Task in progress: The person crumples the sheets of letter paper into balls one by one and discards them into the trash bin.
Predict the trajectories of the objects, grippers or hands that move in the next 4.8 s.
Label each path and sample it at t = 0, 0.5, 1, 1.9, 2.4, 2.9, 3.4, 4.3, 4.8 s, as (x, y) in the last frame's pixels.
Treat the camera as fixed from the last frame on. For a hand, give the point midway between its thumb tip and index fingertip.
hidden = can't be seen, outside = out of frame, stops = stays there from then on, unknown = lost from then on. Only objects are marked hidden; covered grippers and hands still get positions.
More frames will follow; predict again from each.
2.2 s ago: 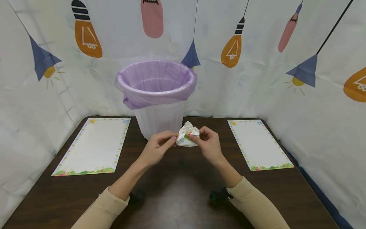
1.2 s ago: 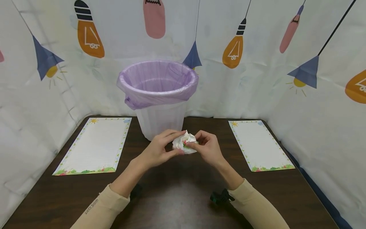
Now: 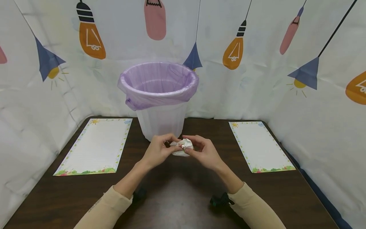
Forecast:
crumpled letter paper ball: (183, 148) (184, 145) (194, 129) (194, 96) (184, 77) (173, 72) hidden hidden hidden
left hand: (176, 148) (171, 140) (136, 110) (116, 82) (118, 81) (118, 82) (117, 81) (121, 98) (140, 117)
right hand: (178, 145) (182, 142) (194, 128) (194, 94) (184, 74) (172, 68) (187, 73) (223, 118) (237, 131)

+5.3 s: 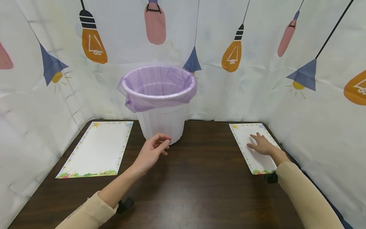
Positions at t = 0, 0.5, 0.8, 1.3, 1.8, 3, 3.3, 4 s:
white letter paper with colorful border: (254, 148) (252, 147) (244, 146) (234, 149) (231, 152) (215, 164) (214, 164) (212, 173)
left hand: (164, 142) (173, 153) (178, 160) (184, 169) (187, 173) (183, 178) (183, 179) (178, 178)
right hand: (245, 141) (241, 144) (234, 145) (221, 147) (218, 149) (222, 147) stops

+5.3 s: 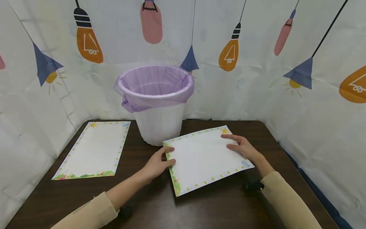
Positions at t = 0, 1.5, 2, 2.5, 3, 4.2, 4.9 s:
white letter paper with colorful border: (206, 158) (198, 162) (199, 160) (199, 157) (193, 157) (179, 160) (178, 161)
left hand: (168, 157) (175, 156) (168, 150) (175, 148) (174, 144) (171, 148) (168, 146)
right hand: (219, 142) (199, 152) (197, 151) (196, 147) (189, 150) (181, 168) (183, 170)

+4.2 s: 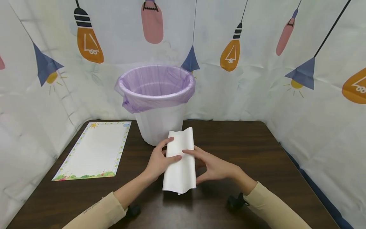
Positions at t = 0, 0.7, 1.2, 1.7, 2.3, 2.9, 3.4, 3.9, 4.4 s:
white letter paper with colorful border: (180, 161) (179, 161) (178, 161) (178, 158) (178, 158) (187, 157) (190, 157) (187, 150) (187, 147)
left hand: (172, 148) (169, 147) (168, 145) (168, 143) (174, 146) (174, 156) (180, 156) (180, 155) (183, 157)
right hand: (182, 169) (184, 171) (184, 169) (180, 163) (181, 163) (189, 155) (192, 150) (190, 148) (188, 149)

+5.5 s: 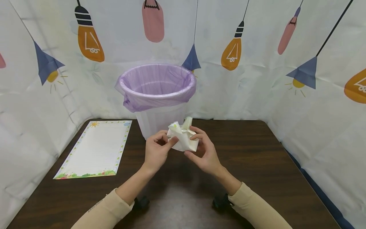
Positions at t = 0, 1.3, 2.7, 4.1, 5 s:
white letter paper with colorful border: (182, 137) (186, 148) (181, 140) (186, 145) (182, 139)
left hand: (168, 144) (175, 142) (175, 138) (178, 144) (174, 141)
right hand: (184, 146) (185, 148) (181, 139) stops

